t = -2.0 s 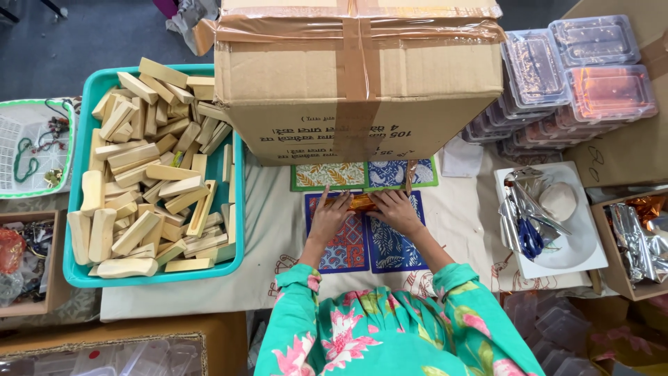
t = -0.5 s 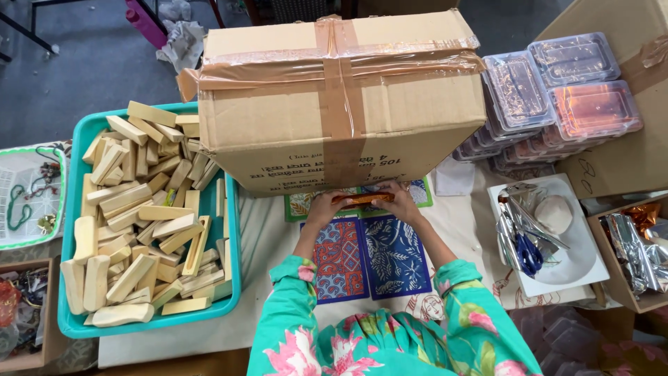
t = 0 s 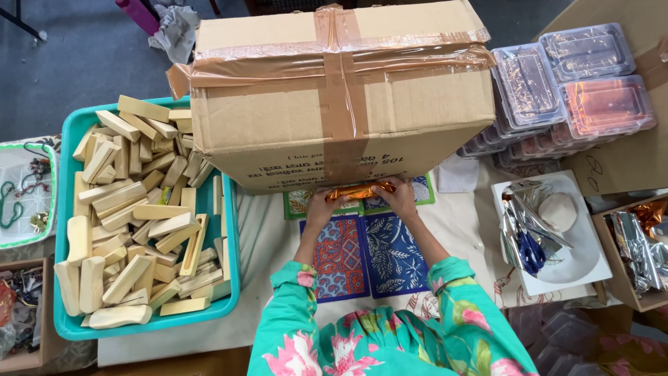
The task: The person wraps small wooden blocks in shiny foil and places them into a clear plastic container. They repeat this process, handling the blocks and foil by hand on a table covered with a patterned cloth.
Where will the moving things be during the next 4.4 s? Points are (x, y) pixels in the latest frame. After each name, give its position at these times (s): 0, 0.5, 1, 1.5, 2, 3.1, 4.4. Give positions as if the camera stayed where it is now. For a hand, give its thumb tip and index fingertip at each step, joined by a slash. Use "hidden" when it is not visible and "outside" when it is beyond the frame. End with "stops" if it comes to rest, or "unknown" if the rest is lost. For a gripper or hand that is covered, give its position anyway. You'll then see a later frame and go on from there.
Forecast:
small wooden block: hidden hidden hidden hidden hidden (177, 257) (360, 240)
left hand: (348, 198)/(336, 190) (347, 195)/(330, 197) (333, 196)/(322, 192) (344, 208)/(349, 193) (361, 235)/(354, 212) (184, 259)/(180, 253) (191, 224)/(189, 215)
right hand: (373, 187)/(381, 181) (372, 186)/(387, 184) (396, 186)/(407, 181) (365, 204)/(363, 191) (365, 234)/(360, 215) (348, 252)/(354, 230) (355, 252)/(365, 232)

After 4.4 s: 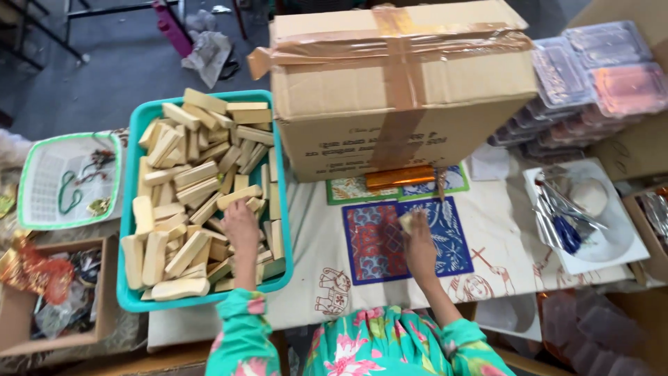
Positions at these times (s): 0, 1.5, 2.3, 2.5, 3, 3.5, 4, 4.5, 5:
small wooden block: (408, 221) (435, 233) stops
small wooden block: (250, 207) (397, 253) (434, 228) (413, 226) (384, 226) (425, 226) (395, 224) (420, 222) (396, 222)
white wiping cloth: (488, 163) (491, 153) (409, 212) (404, 209) (391, 219) (426, 218) (410, 231) (424, 217) (413, 239)
left hand: (248, 207)/(246, 198) (389, 242)/(393, 237) (447, 251)/(435, 228) (414, 246)/(408, 225) (382, 231)/(375, 217) (433, 245)/(423, 230) (396, 224)/(394, 208) (429, 242)/(423, 225) (390, 219)/(384, 203)
right hand: (405, 231)/(416, 210) (492, 167)/(493, 168) (428, 206)/(421, 211) (422, 209)/(411, 211) (410, 217)/(397, 213) (429, 203)/(418, 199) (412, 211)/(405, 217) (429, 198)/(412, 202) (406, 218)/(395, 214)

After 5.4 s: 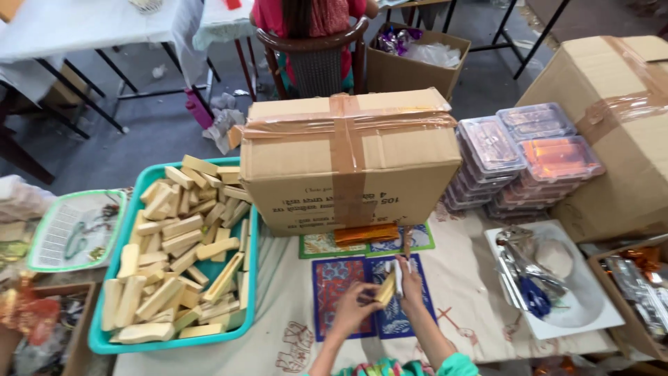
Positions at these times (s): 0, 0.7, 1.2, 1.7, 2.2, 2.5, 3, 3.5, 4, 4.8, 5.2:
small wooden block: (404, 283) (404, 283) (404, 283) (404, 283) (404, 283) (404, 283) (404, 283) (404, 283) (407, 267) (376, 265) (387, 278)
small wooden block: (386, 289) (357, 263) (380, 283) (383, 282) (376, 288) (362, 267) (361, 283) (363, 290) (355, 278) stops
white wiping cloth: (398, 277) (370, 288) (397, 272) (394, 276) (382, 276) (377, 286) (379, 279) (408, 257) (408, 263) (373, 277) (394, 290)
left hand: (381, 305)/(377, 288) (361, 284)/(332, 252) (362, 277)/(365, 266) (391, 298)/(368, 263) (382, 297)/(376, 277) (372, 292)/(369, 278) (348, 274)/(349, 264) (362, 299)/(360, 292) (349, 289)/(343, 279) (378, 290)/(353, 256) (372, 282)/(373, 277)
right hand: (403, 259)/(394, 255) (365, 270)/(358, 277) (393, 258)/(388, 261) (393, 260)/(381, 262) (381, 267)/(371, 269) (374, 269)/(367, 270) (374, 269)/(371, 273) (403, 258)/(407, 249) (403, 271)/(413, 253) (379, 263)/(376, 262) (395, 264)/(395, 277)

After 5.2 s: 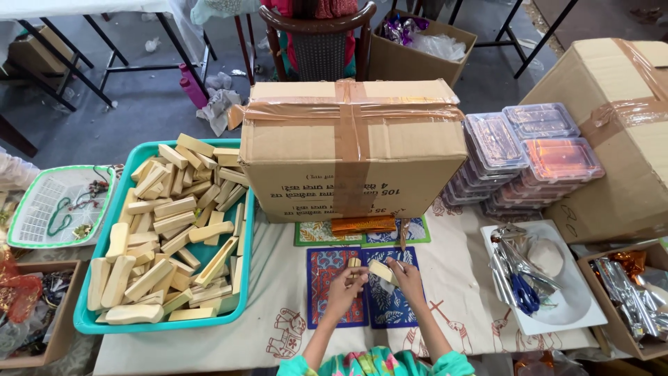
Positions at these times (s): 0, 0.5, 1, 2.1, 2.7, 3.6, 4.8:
small wooden block: (381, 272) (395, 284) (388, 277) (397, 294) (372, 267) (385, 274) (381, 272)
white wiping cloth: (387, 284) (395, 271) (379, 262) (392, 276) (361, 275) hidden (269, 261)
left hand: (366, 276)/(367, 270) (389, 297)/(391, 285) (386, 304)/(374, 274) (388, 311)/(391, 299) (375, 292)/(358, 258) (343, 283)/(334, 271) (260, 264)/(263, 259)
right hand: (389, 259)/(388, 271) (405, 249)/(397, 259) (400, 251)/(384, 250) (406, 255)/(394, 260) (378, 258)/(372, 258) (393, 267)/(392, 261) (379, 270)/(382, 261)

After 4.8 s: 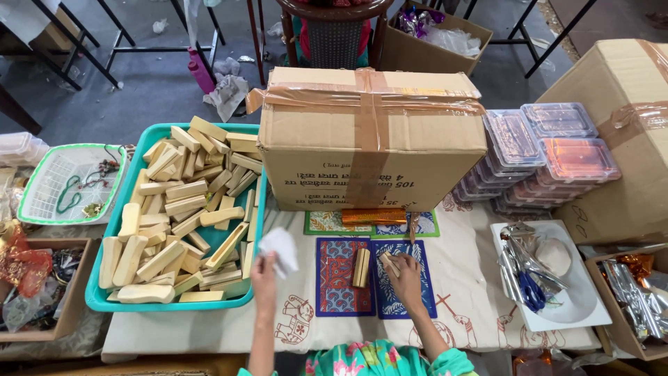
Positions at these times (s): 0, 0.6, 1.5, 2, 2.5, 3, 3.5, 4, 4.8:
small wooden block: (390, 266) (392, 264) (385, 269) (402, 275) (410, 277) (384, 286) (372, 268) (374, 267) (378, 269)
small wooden block: (361, 267) (361, 267) (380, 265) (401, 274) (410, 276) (387, 282) (374, 262) (374, 260) (380, 263)
white wiping cloth: (279, 251) (234, 247) stops
left hand: (270, 254)/(273, 249) (318, 253)/(309, 246) (381, 272)/(370, 257) (403, 289)/(387, 266) (409, 294)/(387, 277) (375, 296)/(361, 271) (364, 273)/(357, 251) (364, 273)/(359, 254) (367, 279)/(372, 259)
right hand: (387, 265)/(390, 256) (393, 274)/(397, 254) (387, 270)/(384, 261) (399, 274)/(395, 270) (410, 276)/(405, 269) (386, 290)/(388, 268) (377, 275)/(383, 258) (381, 275)/(382, 256) (381, 274)/(383, 261)

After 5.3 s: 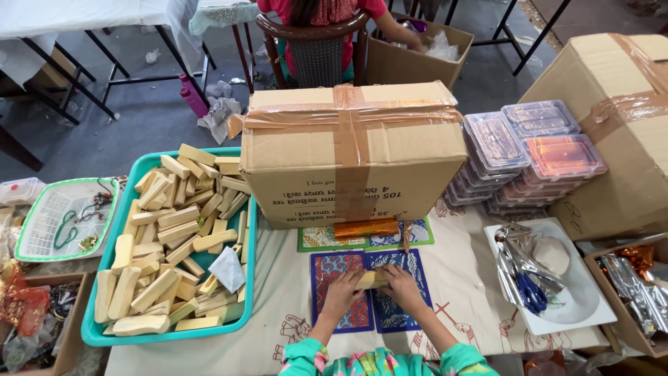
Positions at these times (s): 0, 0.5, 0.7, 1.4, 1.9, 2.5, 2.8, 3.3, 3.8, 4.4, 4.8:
orange and silver foil sheet: (520, 252) (520, 252) (520, 252) (520, 252) (520, 252) (520, 252) (514, 251) (523, 267) (550, 264) (485, 243) (384, 256)
left hand: (362, 291)/(364, 270) (362, 295)/(359, 280) (363, 295)/(362, 277) (362, 282)/(362, 262) (358, 280)/(359, 262) (364, 286)/(364, 268) (362, 286)/(363, 269) (365, 287)/(365, 270) (364, 286)/(364, 267) (365, 287)/(363, 268) (353, 259)/(370, 253)
right hand: (381, 292)/(376, 266) (380, 295)/(375, 272) (379, 292)/(374, 269) (380, 282)/(375, 264) (481, 266)/(486, 260) (498, 266)/(511, 258) (511, 262)/(514, 260) (550, 250)/(550, 254) (590, 249)/(586, 255) (514, 220)/(512, 218) (387, 268)/(389, 261)

